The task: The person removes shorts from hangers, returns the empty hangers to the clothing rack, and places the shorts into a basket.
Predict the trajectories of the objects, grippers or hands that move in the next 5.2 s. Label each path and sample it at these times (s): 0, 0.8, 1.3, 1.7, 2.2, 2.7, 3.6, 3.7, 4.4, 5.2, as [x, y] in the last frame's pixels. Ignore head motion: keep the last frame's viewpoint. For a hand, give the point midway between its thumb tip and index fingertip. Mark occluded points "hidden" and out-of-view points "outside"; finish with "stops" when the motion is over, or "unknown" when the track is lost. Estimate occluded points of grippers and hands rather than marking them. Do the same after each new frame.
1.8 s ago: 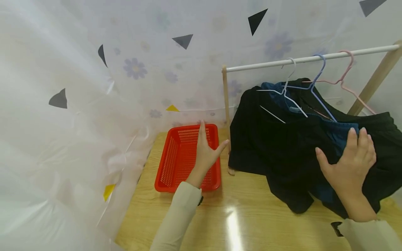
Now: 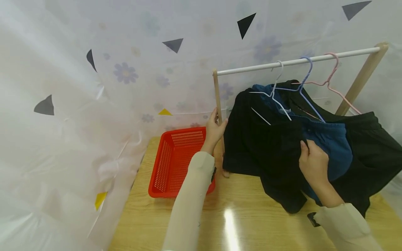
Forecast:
black shorts: [269, 146] [272, 146] [281, 147] [290, 157] [288, 173] [279, 186] [270, 194] [271, 193] [265, 191] [261, 191]
white hanger: [269, 104] [270, 101] [278, 98] [279, 113] [271, 140] [257, 162] [244, 171] [243, 171] [237, 170] [218, 162]
left hand: [224, 113] [222, 113] [223, 113] [221, 114] [224, 135] [216, 162] [209, 182] [209, 181] [207, 179] [194, 180]
right hand: [305, 143] [320, 133] [340, 132] [352, 146] [347, 166] [329, 174] [306, 166] [305, 165] [307, 157] [320, 164]

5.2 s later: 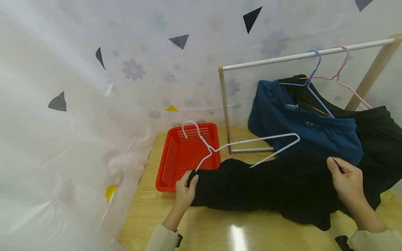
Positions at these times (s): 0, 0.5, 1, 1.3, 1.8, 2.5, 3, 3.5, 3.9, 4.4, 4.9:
black shorts: [267, 187] [259, 192] [260, 191] [265, 194] [264, 199] [264, 196] [269, 197] [270, 197] [266, 194] stops
white hanger: [224, 158] [222, 153] [237, 153] [246, 162] [253, 172] [294, 164] [308, 152] [324, 137] [325, 132] [321, 113] [296, 100]
left hand: [201, 176] [204, 174] [214, 172] [217, 176] [221, 178] [218, 164] [230, 165] [242, 169] [225, 124] [227, 103] [229, 104]
right hand: [328, 160] [297, 176] [287, 171] [305, 141] [318, 166] [384, 180] unknown

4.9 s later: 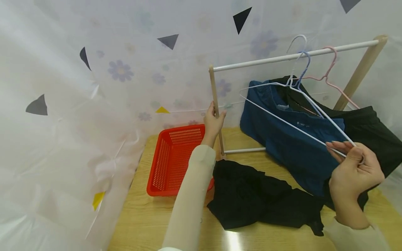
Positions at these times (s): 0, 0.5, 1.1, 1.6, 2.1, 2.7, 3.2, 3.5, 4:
black shorts: [261, 197] [261, 197] [261, 197] [261, 197] [255, 199] [255, 198] stops
white hanger: [287, 101] [272, 103] [269, 106] stops
left hand: [221, 105] [219, 105] [219, 105] [216, 120] [196, 140] [173, 154] [155, 173] [154, 176] [155, 178]
right hand: [353, 140] [310, 131] [308, 135] [248, 176] [251, 191] [250, 191] [252, 192] [253, 192] [256, 194]

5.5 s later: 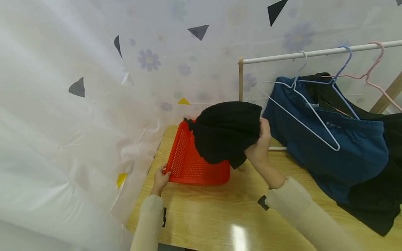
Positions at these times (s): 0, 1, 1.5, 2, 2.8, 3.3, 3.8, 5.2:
black shorts: [227, 131] [205, 161] [213, 158] stops
right hand: [250, 126] [221, 159] [235, 158] [267, 180] [317, 179] [380, 154] [398, 130] [365, 138]

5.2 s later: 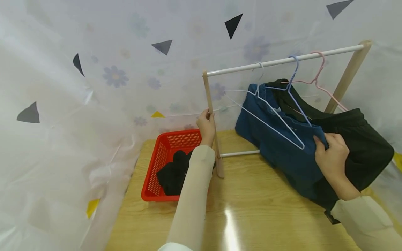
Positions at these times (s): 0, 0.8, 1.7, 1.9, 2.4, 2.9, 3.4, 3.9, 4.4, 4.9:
blue shorts: [286, 137] [303, 135] hidden hidden hidden [318, 208] [285, 184] [275, 175] [272, 177] [268, 176]
blue hanger: [289, 100] [311, 80] hidden hidden hidden [297, 162] [265, 142] [249, 135] [237, 140] [230, 143]
left hand: [214, 111] [215, 112] [215, 112] [215, 112] [215, 112] [215, 117] [223, 137] [215, 149] [213, 155] [207, 158]
right hand: [320, 136] [354, 123] unknown

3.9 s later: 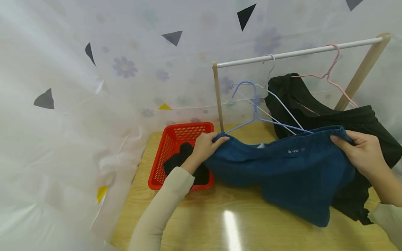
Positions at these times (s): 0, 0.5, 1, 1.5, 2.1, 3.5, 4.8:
blue shorts: [283, 169] [279, 171] [276, 169] [267, 172] [269, 180] [254, 197] [247, 198]
blue hanger: [258, 129] [246, 133] [239, 136] [228, 142] [229, 146] [242, 141] [261, 158]
left hand: [223, 142] [221, 147] [215, 150] [208, 156] [208, 157] [219, 155] [235, 156]
right hand: [332, 140] [320, 132] [321, 133] [330, 144] [335, 160] [286, 175] [336, 167]

